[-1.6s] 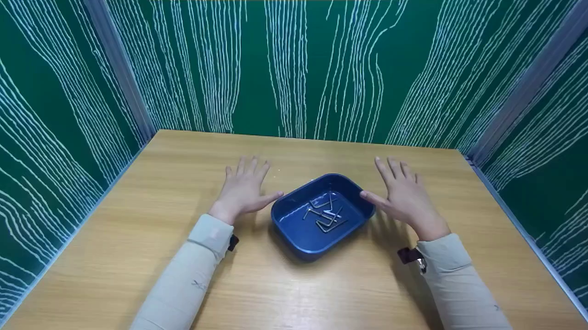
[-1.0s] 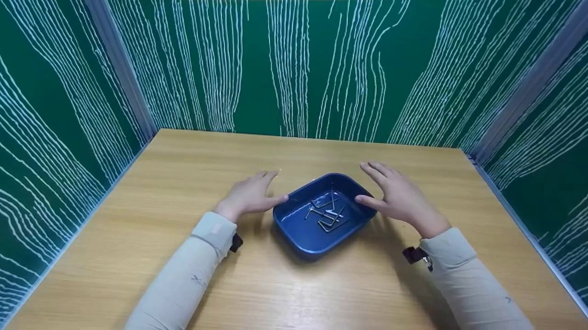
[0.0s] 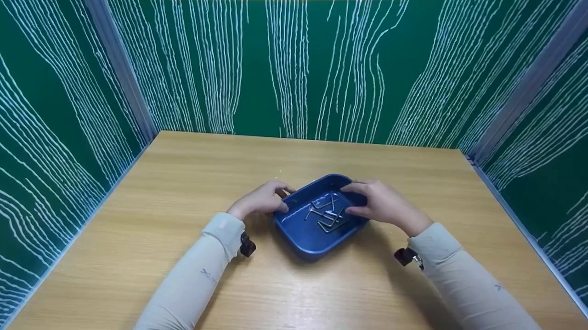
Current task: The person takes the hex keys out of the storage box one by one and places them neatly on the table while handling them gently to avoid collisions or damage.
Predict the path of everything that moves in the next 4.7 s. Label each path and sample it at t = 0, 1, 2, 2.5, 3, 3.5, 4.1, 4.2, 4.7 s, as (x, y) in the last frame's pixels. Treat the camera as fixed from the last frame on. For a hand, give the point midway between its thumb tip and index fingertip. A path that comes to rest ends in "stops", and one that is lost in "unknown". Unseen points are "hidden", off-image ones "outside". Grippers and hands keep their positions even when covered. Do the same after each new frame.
silver hex key: (334, 222) (334, 222) (332, 219) (328, 214) (330, 196) (346, 176) (368, 163) (371, 163) (393, 164)
right hand: (356, 199) (346, 212) (346, 216) (343, 213) (348, 196) (364, 177) (382, 168) (385, 167) (404, 164)

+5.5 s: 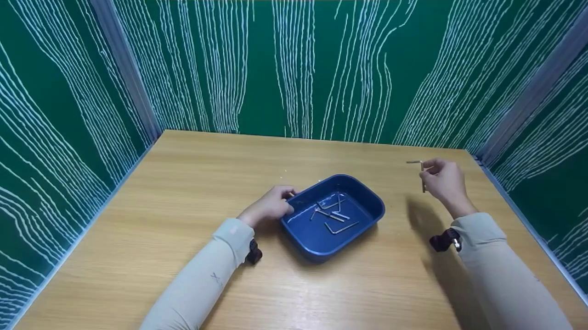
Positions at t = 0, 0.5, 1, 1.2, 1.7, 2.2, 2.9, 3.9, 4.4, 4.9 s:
silver hex key: (422, 169) (434, 175) (443, 186) (446, 191) (451, 201) (451, 204) (453, 209) stops
right hand: (433, 168) (446, 175) (456, 186) (459, 192) (466, 203) (464, 210) (457, 188) (421, 174) (406, 177) (389, 186)

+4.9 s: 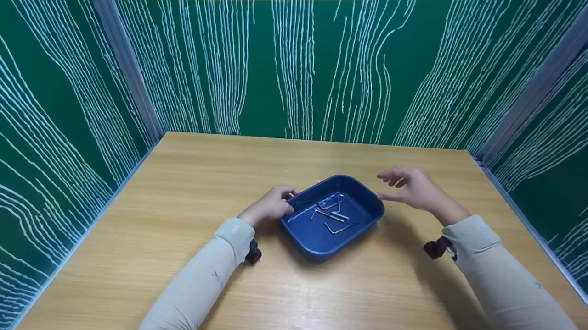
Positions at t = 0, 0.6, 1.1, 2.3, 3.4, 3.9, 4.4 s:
silver hex key: (338, 231) (338, 231) (338, 231) (338, 231) (335, 225) (336, 213) (345, 205)
right hand: (389, 186) (373, 200) (363, 209) (350, 228) (352, 225) (348, 210) (351, 201)

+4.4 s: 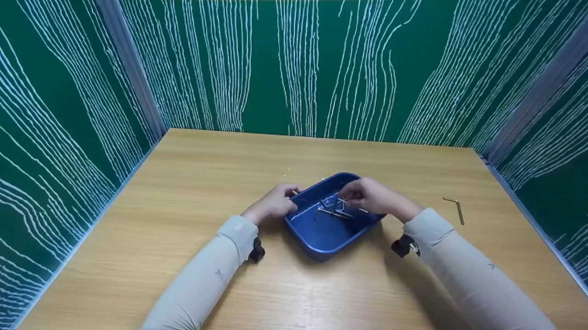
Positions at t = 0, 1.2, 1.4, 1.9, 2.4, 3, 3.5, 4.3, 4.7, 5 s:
silver hex key: (349, 204) (371, 177) (375, 175) (387, 172) (398, 169) (412, 168) (425, 171) (442, 185) (447, 192) (450, 197)
right hand: (355, 199) (384, 177) (388, 176) (399, 172) (407, 168) (422, 167) (436, 171) (452, 183) (458, 192) (461, 197)

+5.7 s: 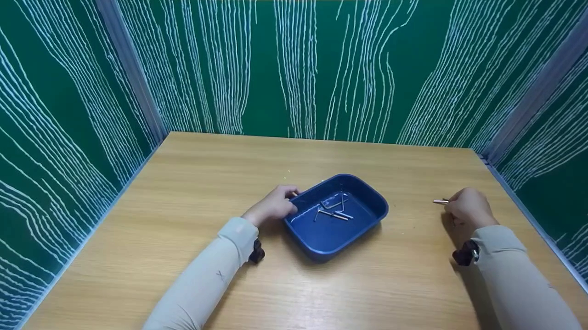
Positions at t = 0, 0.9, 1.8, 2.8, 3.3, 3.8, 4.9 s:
right hand: (458, 209) (461, 202) (444, 178) (417, 171) (406, 171) (386, 179) (357, 204)

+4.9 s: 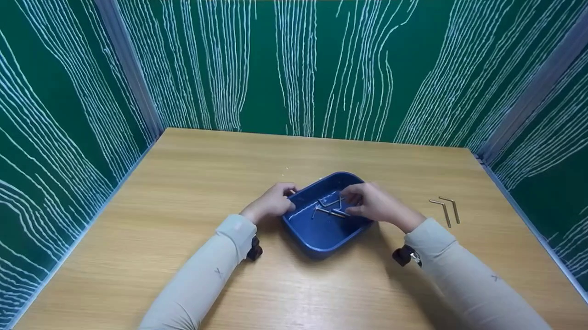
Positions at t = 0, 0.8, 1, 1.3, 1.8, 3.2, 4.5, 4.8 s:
silver hex key: (323, 211) (323, 211) (323, 211) (323, 211) (319, 219) (324, 207) (350, 179) (355, 176)
right hand: (355, 202) (344, 211) (344, 212) (340, 213) (339, 216) (343, 208) (368, 184) (376, 182)

